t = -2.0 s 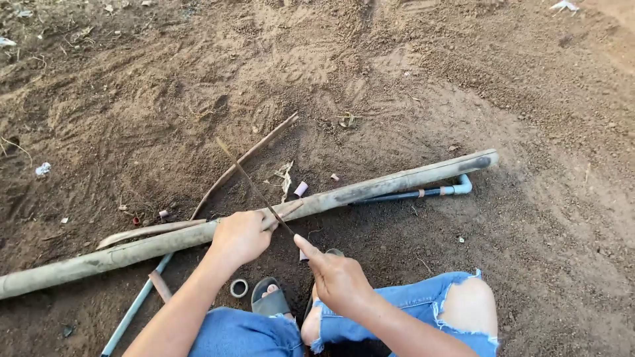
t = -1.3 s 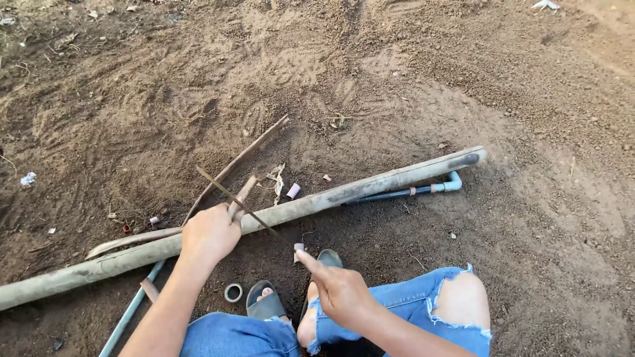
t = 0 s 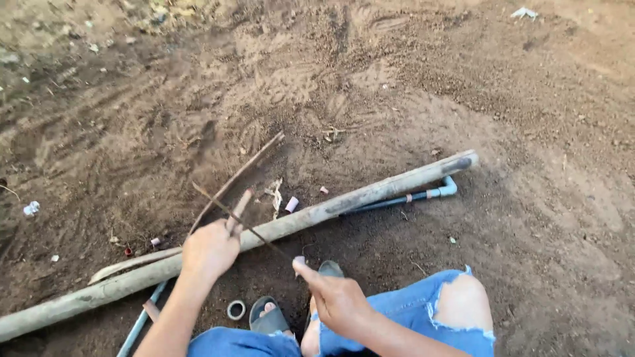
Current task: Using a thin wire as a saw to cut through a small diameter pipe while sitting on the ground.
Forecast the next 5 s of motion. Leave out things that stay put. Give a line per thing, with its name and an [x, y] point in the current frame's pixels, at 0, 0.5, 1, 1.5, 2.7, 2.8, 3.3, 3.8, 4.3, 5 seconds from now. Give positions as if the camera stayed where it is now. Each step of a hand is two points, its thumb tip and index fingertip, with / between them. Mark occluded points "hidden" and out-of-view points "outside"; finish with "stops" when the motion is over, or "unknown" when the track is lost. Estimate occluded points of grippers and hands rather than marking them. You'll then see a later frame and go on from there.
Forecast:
hand saw with black handle: [252, 230] [271, 230] [261, 217] [274, 212] [313, 194] [314, 191] [293, 196] [271, 202] [269, 216] [271, 238]
short tan pipe piece: [237, 212] [277, 230] [276, 226] [290, 227] [282, 221] [287, 221] [284, 218] [267, 211] [258, 205] [255, 217]
left hand: [238, 227]/[226, 240] [260, 250]/[257, 248] [260, 245]/[251, 242] [282, 240]/[277, 242] [274, 235]/[277, 241] [280, 237]/[281, 237] [277, 234]/[279, 236] [261, 223]/[272, 224] [249, 222]/[260, 220] [248, 236]/[237, 238]
right hand: [316, 291]/[299, 264] [310, 282]/[294, 250] [308, 279]/[294, 250] [318, 276]/[311, 244] [349, 268]/[325, 262] [350, 264]/[328, 262] [340, 273]/[325, 272] [331, 287]/[329, 282] [326, 290]/[315, 272] [330, 297]/[320, 271]

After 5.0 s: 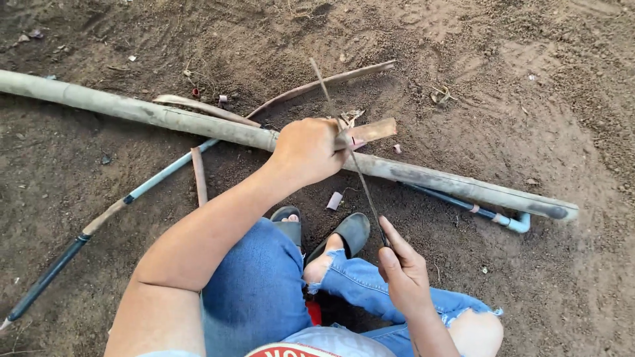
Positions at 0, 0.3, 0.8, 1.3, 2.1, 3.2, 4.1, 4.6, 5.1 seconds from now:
hand saw with black handle: [355, 164] [360, 175] [363, 175] [349, 157] [351, 142] [350, 142] [342, 154] [351, 157] [347, 159]
short tan pipe piece: [358, 135] [352, 126] [366, 147] [350, 128] [360, 142] [358, 148] [343, 127] [356, 140] [347, 121]
left hand: [342, 150]/[328, 144] [338, 137]/[324, 133] [346, 155]/[336, 151] [336, 139]/[323, 136] [344, 152]/[331, 147] [339, 156]/[328, 154] [333, 137]/[316, 144] [338, 150]/[331, 151] [332, 133]/[319, 137]
right hand: [383, 253]/[383, 223] [380, 259]/[378, 231] [375, 235]/[371, 208] [374, 250]/[367, 222] [369, 235]/[366, 204] [371, 237]/[366, 207] [370, 249]/[362, 218] [378, 248]/[374, 221] [373, 252]/[370, 224]

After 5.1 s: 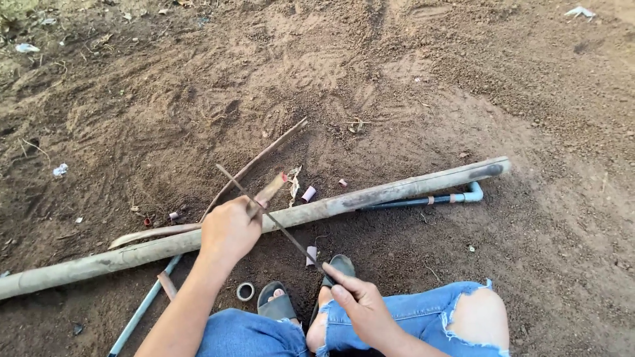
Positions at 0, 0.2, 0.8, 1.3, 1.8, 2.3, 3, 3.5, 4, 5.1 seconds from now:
hand saw with black handle: [278, 224] [279, 215] [279, 222] [291, 222] [295, 223] [301, 213] [287, 214] [286, 217] [283, 222] [287, 224]
short tan pipe piece: [264, 195] [287, 211] [262, 194] [274, 197] [287, 206] [301, 203] [274, 192] [283, 203] [259, 188] [277, 203]
left hand: [256, 211]/[248, 218] [269, 234]/[275, 232] [259, 210]/[249, 222] [267, 211]/[259, 220] [277, 221]/[268, 222] [288, 218]/[288, 217] [272, 208]/[267, 212] [275, 218]/[268, 221] [258, 205]/[252, 210] [270, 218]/[262, 222]
right hand: [336, 292]/[325, 268] [332, 282]/[319, 259] [339, 289]/[328, 266] [346, 287]/[334, 266] [346, 283]/[336, 263] [349, 280]/[341, 257] [342, 278]/[332, 259] [340, 282]/[330, 262] [343, 286]/[331, 268] [340, 289]/[330, 270]

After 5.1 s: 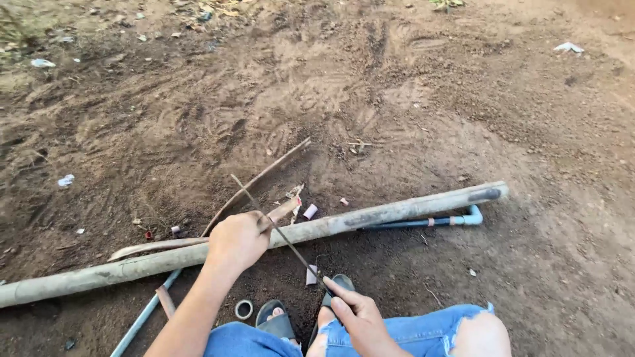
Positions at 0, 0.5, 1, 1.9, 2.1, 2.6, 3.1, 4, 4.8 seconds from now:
hand saw with black handle: [284, 237] [287, 243] [291, 240] [281, 223] [279, 221] [278, 226] [295, 235] [295, 224] [298, 225]
short tan pipe piece: [275, 215] [252, 207] [255, 202] [290, 224] [290, 225] [282, 225] [277, 219] [293, 225] [278, 203]
left hand: [267, 230]/[259, 234] [249, 218]/[238, 228] [254, 215]/[243, 226] [281, 238]/[271, 243] [283, 239]/[272, 244] [286, 241]/[278, 243] [279, 232]/[266, 238] [287, 237]/[282, 236] [272, 217]/[266, 219]
right hand: [335, 302]/[326, 283] [346, 304]/[335, 285] [345, 299]/[334, 282] [329, 285]/[318, 265] [328, 285]/[318, 263] [326, 271]/[320, 245] [331, 282]/[331, 270] [330, 269]/[330, 255] [340, 288]/[344, 262]

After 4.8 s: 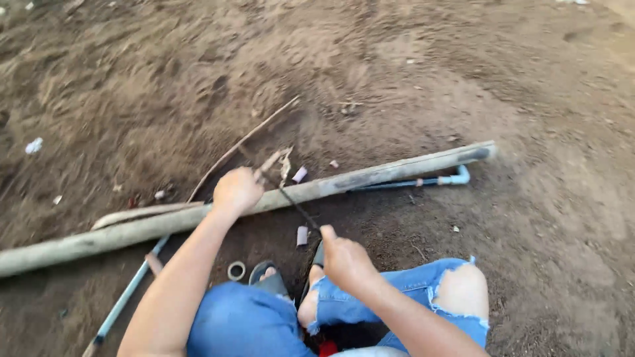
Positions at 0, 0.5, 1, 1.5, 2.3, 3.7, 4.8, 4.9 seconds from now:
short tan pipe piece: [263, 170] [283, 188] [285, 190] [284, 192] [285, 193] [282, 195] [275, 186] [276, 186]
left hand: [257, 184]/[250, 186] [276, 202]/[266, 205] [277, 206]/[269, 207] [279, 206]/[269, 208] [279, 207]/[270, 208] [274, 208]/[265, 210] [270, 201]/[261, 205] [270, 201]/[261, 205]
right hand: [325, 254]/[329, 229] [321, 250]/[324, 237] [322, 248]/[324, 235] [319, 253]/[324, 237] [319, 252]/[321, 232] [315, 254]/[305, 218] stops

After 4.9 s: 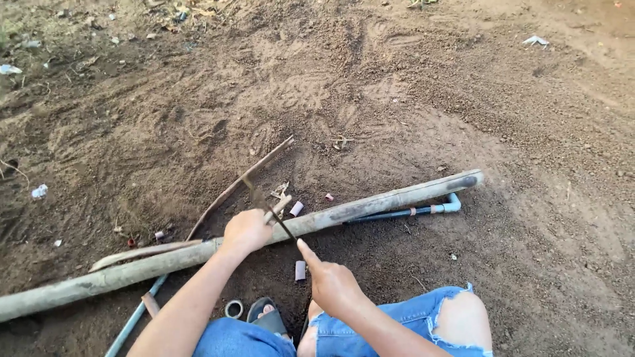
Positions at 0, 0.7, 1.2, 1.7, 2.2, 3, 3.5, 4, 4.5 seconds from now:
hand saw with black handle: [278, 219] [273, 217] [277, 216] [278, 219] [277, 220] [290, 204] [307, 202] [290, 208] [284, 223]
short tan pipe piece: [273, 211] [268, 209] [271, 208] [272, 209] [268, 204] [268, 211] [254, 179] [250, 184] [247, 185]
left hand: [267, 226]/[260, 230] [263, 224]/[256, 227] [265, 226]/[260, 225] [266, 227]/[260, 229] [266, 218]/[261, 222] [267, 221]/[254, 229] [249, 196]/[256, 193] [247, 204]/[239, 196] [239, 201]/[229, 201]
right hand: [316, 275]/[302, 241] [314, 275]/[303, 242] [313, 278]/[305, 240] [311, 283]/[304, 244] [307, 272]/[300, 248] [324, 259]/[314, 238] [342, 278]/[331, 247] [336, 286]/[325, 256] [336, 292]/[324, 265]

